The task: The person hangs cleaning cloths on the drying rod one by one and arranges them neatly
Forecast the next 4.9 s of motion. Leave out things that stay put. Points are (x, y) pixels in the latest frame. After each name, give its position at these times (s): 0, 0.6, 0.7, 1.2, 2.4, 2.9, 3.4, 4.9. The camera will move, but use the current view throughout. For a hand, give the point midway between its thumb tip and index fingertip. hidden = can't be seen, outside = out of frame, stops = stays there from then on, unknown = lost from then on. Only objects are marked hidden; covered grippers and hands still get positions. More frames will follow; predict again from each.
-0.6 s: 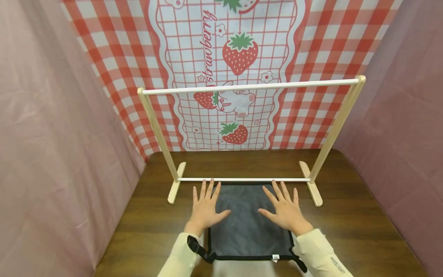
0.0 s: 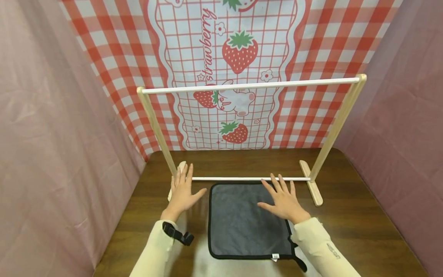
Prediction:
gray cleaning cloth with black trim: (249, 220) (249, 220) (249, 220) (249, 220) (247, 214) (246, 212) (247, 212) (254, 188)
left hand: (203, 176) (169, 154) (166, 152) (165, 143) stops
right hand: (264, 191) (260, 194) (258, 196) (251, 204) (252, 205) (255, 205) (256, 205) (260, 177)

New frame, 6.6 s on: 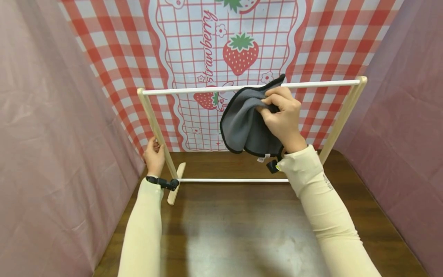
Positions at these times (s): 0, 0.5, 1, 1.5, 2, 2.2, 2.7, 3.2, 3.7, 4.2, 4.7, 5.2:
gray cleaning cloth with black trim: (253, 119) (253, 91) (255, 76) (258, 84) (260, 91) (260, 91) (259, 92) stops
left hand: (165, 141) (165, 141) (166, 141) (165, 141) (165, 141) (168, 136) (222, 110) (240, 103) (238, 101) (236, 102) (233, 101) (232, 100)
right hand: (263, 102) (265, 69) (268, 53) (266, 65) (270, 74) (270, 75) (271, 75) (271, 75) (270, 72) (281, 63) (316, 78) (303, 99)

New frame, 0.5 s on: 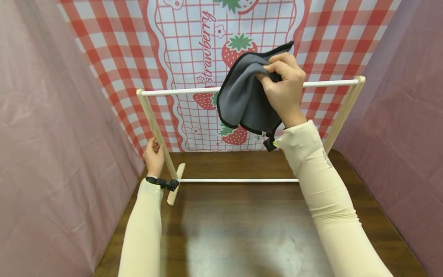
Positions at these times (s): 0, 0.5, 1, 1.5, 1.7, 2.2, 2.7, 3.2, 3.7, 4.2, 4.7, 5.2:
gray cleaning cloth with black trim: (251, 91) (254, 77) (257, 84) (259, 91) (259, 91) (258, 92) (259, 92) (258, 92) (258, 94) (259, 94) (259, 94) (257, 98)
left hand: (165, 141) (165, 141) (165, 142) (165, 141) (167, 136) (221, 110) (239, 103) (237, 102) (235, 102) (232, 101) (231, 100) (215, 92)
right hand: (263, 69) (266, 53) (265, 66) (269, 74) (269, 75) (269, 76) (269, 75) (269, 73) (279, 63) (314, 78) (302, 99) (308, 87)

